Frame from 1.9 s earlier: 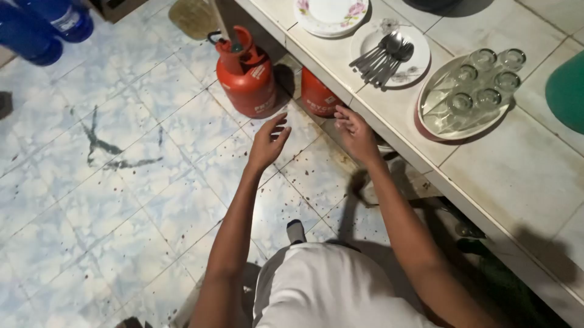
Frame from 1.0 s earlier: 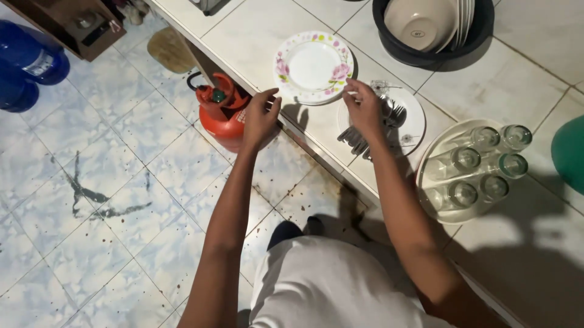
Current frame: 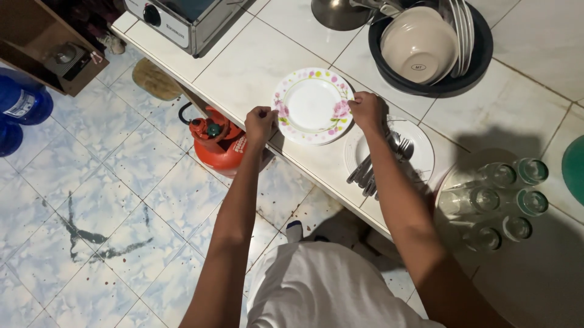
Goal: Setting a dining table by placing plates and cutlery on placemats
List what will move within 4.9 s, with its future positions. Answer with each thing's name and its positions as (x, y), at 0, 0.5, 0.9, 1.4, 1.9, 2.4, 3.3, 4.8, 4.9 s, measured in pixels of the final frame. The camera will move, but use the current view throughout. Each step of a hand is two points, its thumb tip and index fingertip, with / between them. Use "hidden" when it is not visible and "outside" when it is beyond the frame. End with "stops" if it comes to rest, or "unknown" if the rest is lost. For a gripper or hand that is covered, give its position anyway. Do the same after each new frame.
white plate with pink floral rim: (313, 105) (310, 106) (309, 107) (309, 106) (307, 107) (260, 145) outside outside outside
left hand: (279, 112)/(274, 110) (275, 113)/(272, 112) (275, 112)/(270, 111) (276, 114)/(272, 112) (271, 117)/(269, 112) (222, 169)/(220, 163) outside outside outside
right hand: (348, 102)/(352, 96) (346, 101)/(348, 95) (343, 103)/(346, 97) (344, 102)/(346, 97) (346, 99)/(348, 93) (295, 122)/(297, 117) outside outside outside

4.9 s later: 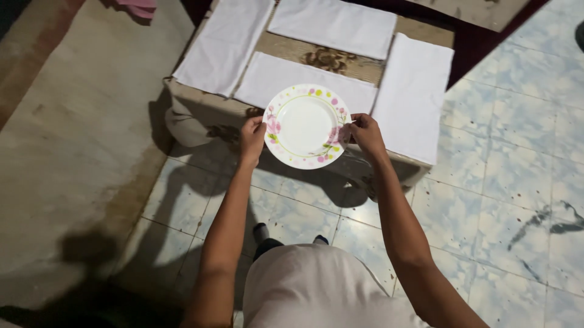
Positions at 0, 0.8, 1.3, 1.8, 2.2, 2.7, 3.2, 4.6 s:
white plate with pink floral rim: (307, 126) (232, 58) (211, 37) (197, 15) outside (223, 3) (237, 13) (248, 26)
left hand: (265, 123)/(265, 117) (195, 50)/(198, 45) (176, 22)/(179, 19) outside outside outside outside outside/(261, 3)
right hand: (346, 127)/(346, 119) (261, 59)/(266, 54) (235, 38)/(242, 37) (216, 16)/(225, 16) outside/(223, 2) (225, 11)/(235, 18) (233, 26)/(241, 32) (235, 36)/(241, 43)

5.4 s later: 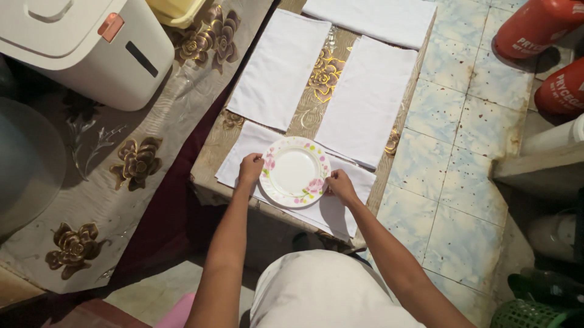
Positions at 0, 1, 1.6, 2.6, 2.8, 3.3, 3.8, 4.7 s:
left hand: (263, 159)/(263, 154) (264, 161)/(265, 157) (268, 161)/(266, 153) (454, 170)/(458, 159) (491, 180)/(492, 170) (551, 169)/(548, 163) outside outside
right hand: (324, 180)/(327, 178) (324, 182)/(327, 182) (335, 176)/(336, 172) (517, 196)/(519, 189) (559, 209)/(561, 203) outside outside outside

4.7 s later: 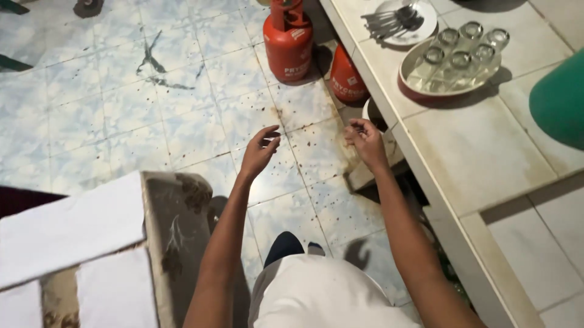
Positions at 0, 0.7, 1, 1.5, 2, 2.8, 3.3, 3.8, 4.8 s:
left hand: (279, 138)/(277, 126) (282, 24)/(281, 12) (296, 1)/outside outside outside outside outside outside outside
right hand: (348, 129)/(351, 121) (350, 18)/(354, 12) outside outside outside outside outside outside outside

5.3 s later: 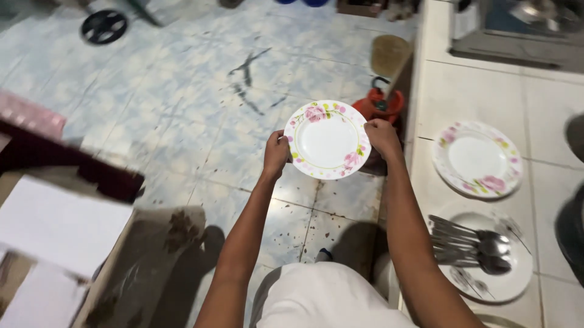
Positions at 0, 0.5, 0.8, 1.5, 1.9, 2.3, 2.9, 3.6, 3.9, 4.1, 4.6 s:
white plate with pink floral rim: (327, 139) (234, 186) (183, 222) (105, 307) outside outside outside outside outside outside outside
left hand: (285, 136)/(290, 133) (191, 199)/(197, 191) (142, 244)/(146, 235) outside outside outside outside outside outside outside outside
right hand: (365, 125)/(363, 126) (264, 164)/(265, 162) (207, 191)/(209, 191) (105, 261)/(112, 258) (73, 309)/(82, 303) outside outside outside outside outside/(4, 323) outside/(6, 323)

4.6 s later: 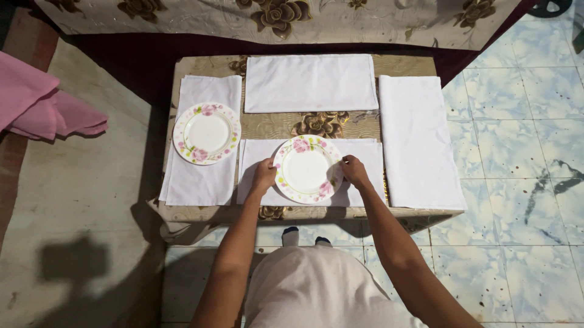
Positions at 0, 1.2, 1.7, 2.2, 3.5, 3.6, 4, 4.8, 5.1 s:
left hand: (278, 167)/(279, 160) (272, 173)/(267, 165) (298, 154)/(296, 143) (364, 172)/(368, 162) outside outside outside outside outside
right hand: (339, 162)/(342, 159) (342, 167)/(345, 162) (367, 162)/(365, 153) (440, 203)/(442, 194) outside outside outside outside outside

